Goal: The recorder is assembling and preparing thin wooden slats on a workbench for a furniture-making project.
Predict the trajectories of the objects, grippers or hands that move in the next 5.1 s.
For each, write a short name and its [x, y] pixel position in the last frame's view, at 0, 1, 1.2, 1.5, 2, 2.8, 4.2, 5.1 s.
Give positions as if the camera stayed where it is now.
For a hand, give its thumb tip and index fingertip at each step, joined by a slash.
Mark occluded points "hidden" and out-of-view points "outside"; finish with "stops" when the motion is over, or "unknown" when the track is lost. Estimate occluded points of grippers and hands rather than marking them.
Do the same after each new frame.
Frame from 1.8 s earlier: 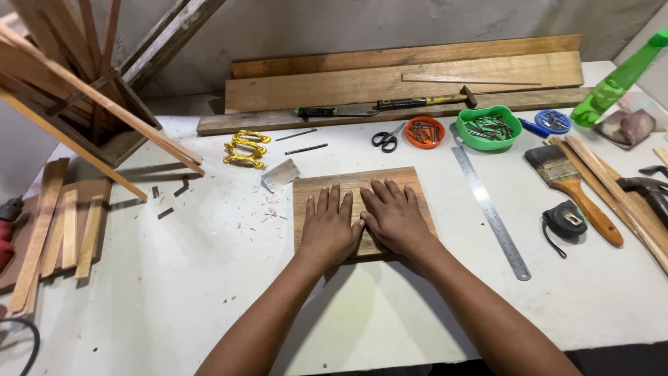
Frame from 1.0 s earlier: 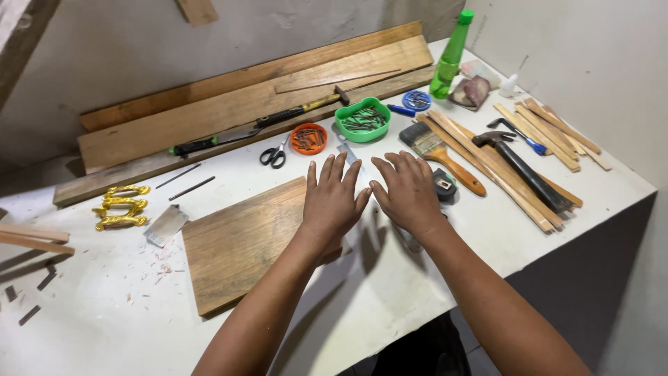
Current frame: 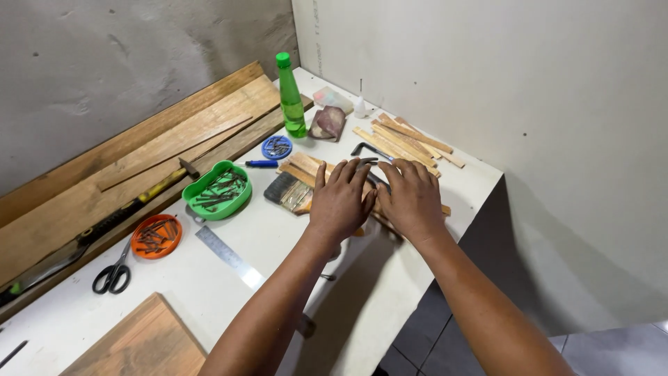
left hand: [373, 192]/[365, 164] [397, 156]/[402, 138] [394, 155]/[398, 142] [393, 151]/[388, 141] [387, 145]/[378, 141] [385, 153]/[387, 144] [383, 151]/[379, 146] [386, 151]/[383, 125]
right hand: [380, 188]/[382, 165] [409, 159]/[412, 143] [410, 160]/[413, 147] [403, 161]/[407, 149] [399, 154]/[404, 144] [402, 167]/[408, 157] [396, 167]/[401, 156] [405, 149]/[413, 146]

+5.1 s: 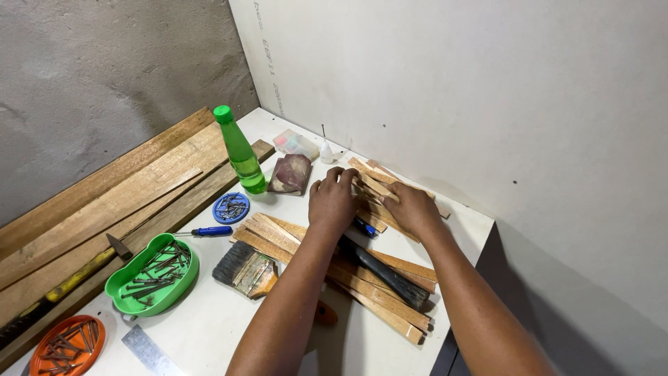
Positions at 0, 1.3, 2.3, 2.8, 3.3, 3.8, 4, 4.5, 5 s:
short pale wooden slat: hidden [354, 199] [333, 221] [241, 317] outside outside outside outside outside
left hand: [359, 201]/[353, 172] [357, 201]/[340, 181] [328, 213]/[314, 189] [241, 304]/[231, 272] outside outside outside outside outside
right hand: [381, 198]/[390, 192] [382, 199]/[381, 195] [342, 237]/[340, 211] [255, 322]/[256, 284] outside outside outside outside outside

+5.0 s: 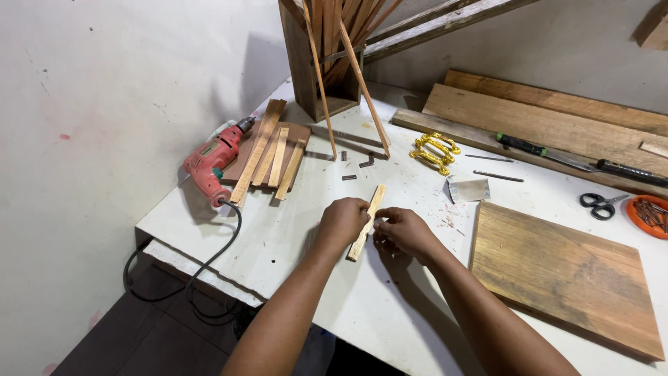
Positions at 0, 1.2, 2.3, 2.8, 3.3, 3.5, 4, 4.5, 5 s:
short pale wooden slat: [365, 222] [385, 233] stops
left hand: [368, 215]/[369, 206] [498, 210]/[497, 195] outside outside outside outside outside outside outside
right hand: [376, 224]/[372, 219] [510, 217]/[507, 205] outside outside outside outside outside outside outside

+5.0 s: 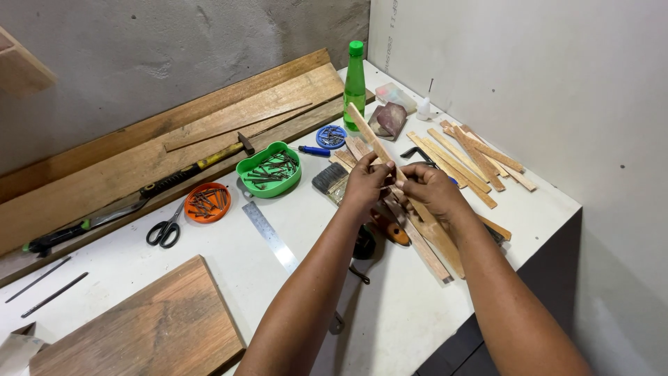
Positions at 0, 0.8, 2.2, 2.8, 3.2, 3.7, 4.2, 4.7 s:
long pale wooden slat: [405, 189] [406, 192] [258, 256] [129, 353] outside outside outside outside
left hand: [391, 163]/[385, 153] [387, 163]/[384, 153] [253, 221]/[249, 205] [126, 314]/[122, 291] [114, 345]/[112, 324] outside/[44, 359] outside outside
right hand: [399, 183]/[395, 175] [405, 175]/[396, 173] [263, 228]/[260, 212] [145, 308]/[147, 291] [117, 349]/[118, 329] outside/[61, 355] outside outside

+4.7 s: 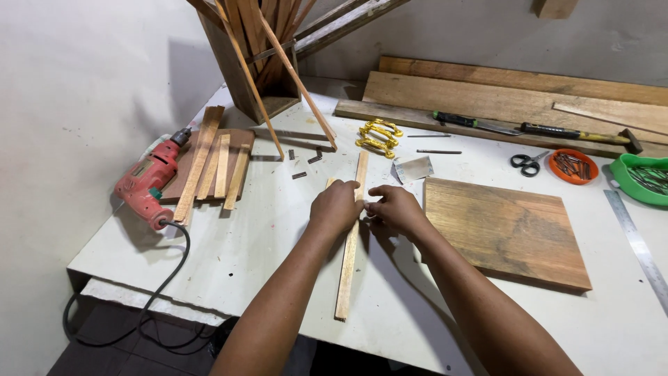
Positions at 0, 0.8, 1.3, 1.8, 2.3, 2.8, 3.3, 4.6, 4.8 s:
long pale wooden slat: [353, 232] [369, 208] stops
left hand: [362, 204]/[356, 186] [541, 197]/[543, 177] outside outside outside outside outside outside outside
right hand: [367, 205]/[369, 193] [549, 200]/[553, 188] outside outside outside outside outside outside outside

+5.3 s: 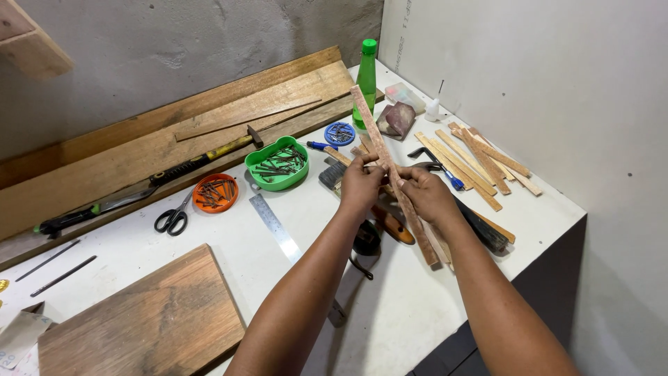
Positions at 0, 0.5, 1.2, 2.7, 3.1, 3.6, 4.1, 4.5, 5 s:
long yellow and pinkish wooden slat: [396, 181] [398, 185] [360, 203] outside outside outside outside stops
left hand: [386, 166]/[380, 157] [390, 169]/[379, 158] [351, 175]/[345, 163] outside outside outside outside outside outside
right hand: [400, 183]/[395, 175] [399, 188]/[388, 179] [362, 200]/[357, 181] outside outside outside outside outside outside

